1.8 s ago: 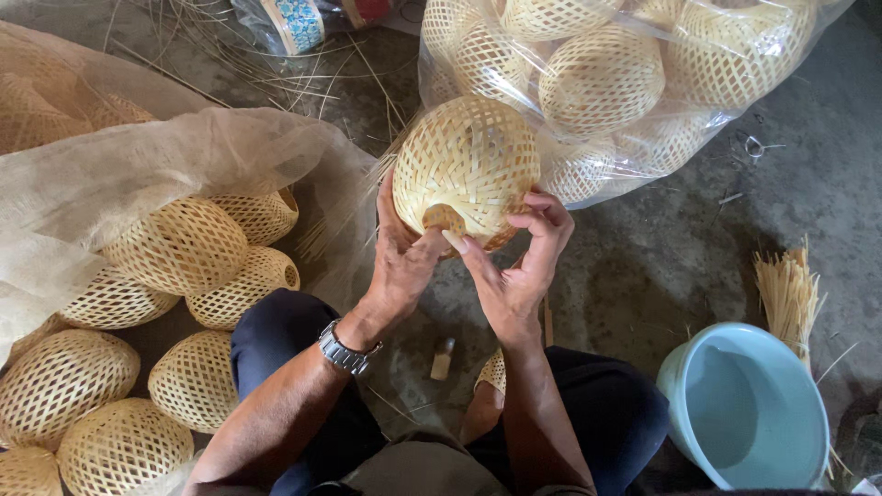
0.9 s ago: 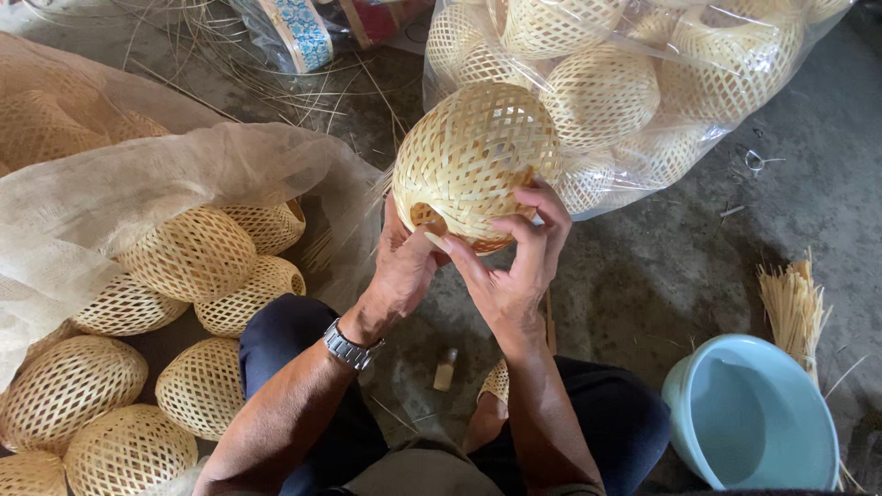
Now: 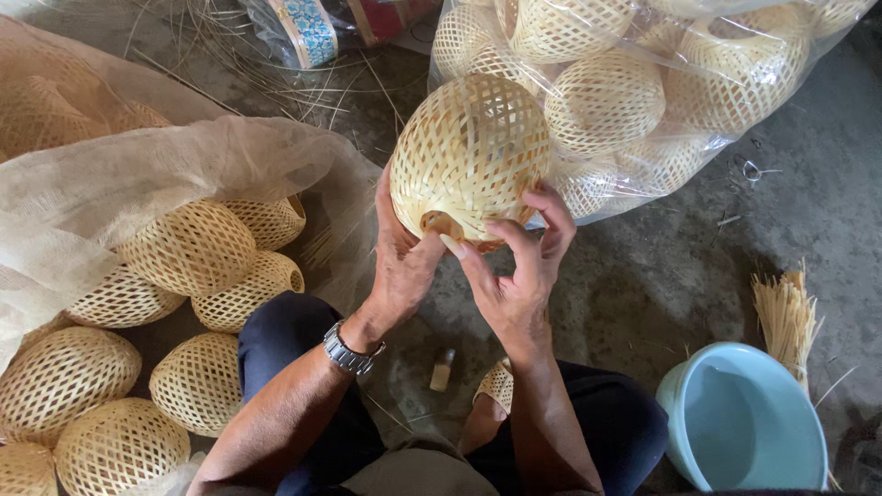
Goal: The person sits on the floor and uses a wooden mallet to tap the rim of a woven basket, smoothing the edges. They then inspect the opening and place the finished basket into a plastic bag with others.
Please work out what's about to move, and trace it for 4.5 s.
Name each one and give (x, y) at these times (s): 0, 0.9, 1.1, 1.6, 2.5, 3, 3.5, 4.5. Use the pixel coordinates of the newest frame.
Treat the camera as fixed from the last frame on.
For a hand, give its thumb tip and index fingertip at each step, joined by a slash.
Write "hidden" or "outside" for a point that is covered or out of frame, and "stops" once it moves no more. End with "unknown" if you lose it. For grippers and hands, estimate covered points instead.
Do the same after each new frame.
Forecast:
woven bamboo basket: (470, 160) (460, 176) (473, 174) (461, 170) (457, 160) (454, 167) (465, 169) (464, 173)
left hand: (443, 226)/(397, 156) (438, 233)/(391, 172) (445, 222)/(399, 161) (440, 223)/(388, 164) (441, 229)/(376, 158) (431, 230)/(376, 166) (451, 221)/(385, 155) (439, 222)/(400, 171)
right hand: (451, 243)/(491, 223) (458, 235)/(485, 225) (469, 239)/(515, 218) (456, 234)/(496, 213) (460, 236)/(495, 219) (453, 235)/(484, 228) (468, 238)/(533, 187) (458, 239)/(496, 224)

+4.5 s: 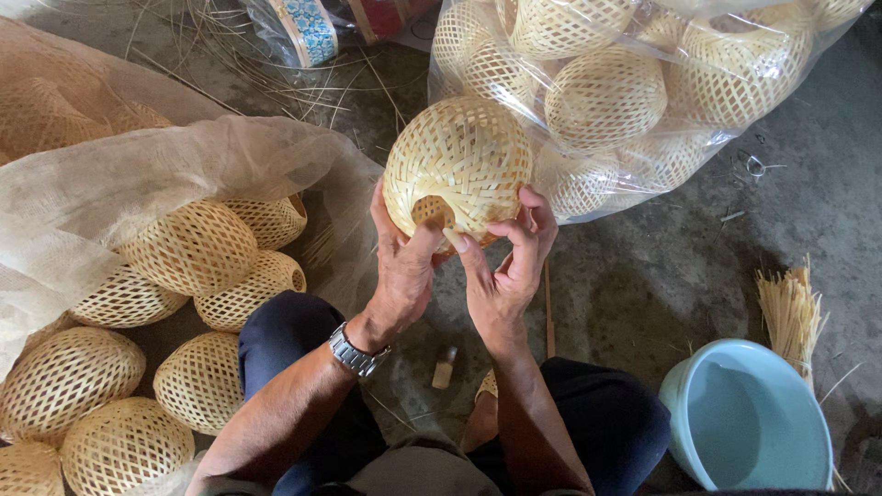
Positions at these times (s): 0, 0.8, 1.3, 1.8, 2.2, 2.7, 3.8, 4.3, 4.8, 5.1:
left hand: (434, 220)/(396, 170) (433, 219)/(379, 167) (437, 221)/(382, 167) (436, 222)/(374, 166) (442, 221)/(379, 164) (435, 218)/(380, 165) (431, 218)/(375, 163) (429, 219)/(375, 163) (441, 222)/(380, 165) (447, 221)/(386, 159)

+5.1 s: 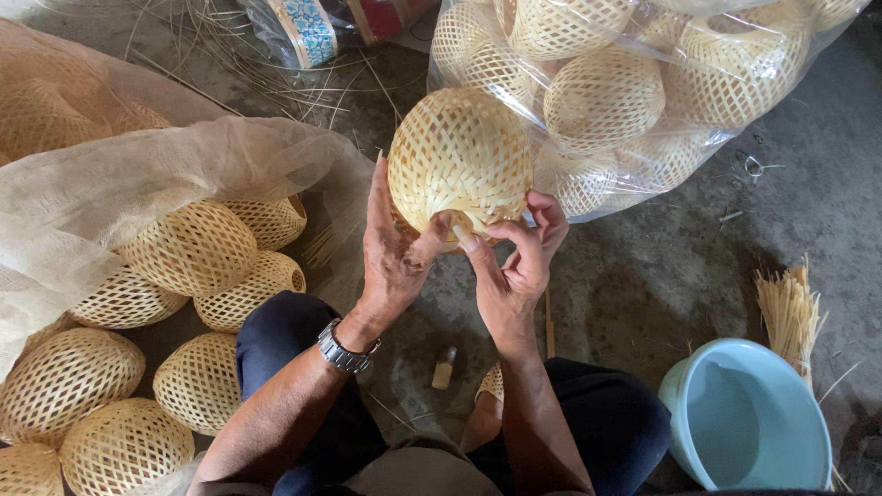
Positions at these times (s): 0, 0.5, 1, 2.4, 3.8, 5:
left hand: (446, 220)/(385, 158) (454, 230)/(384, 154) (447, 229)/(375, 153) (438, 214)/(383, 160) (438, 225)/(383, 169) (436, 221)/(402, 170)

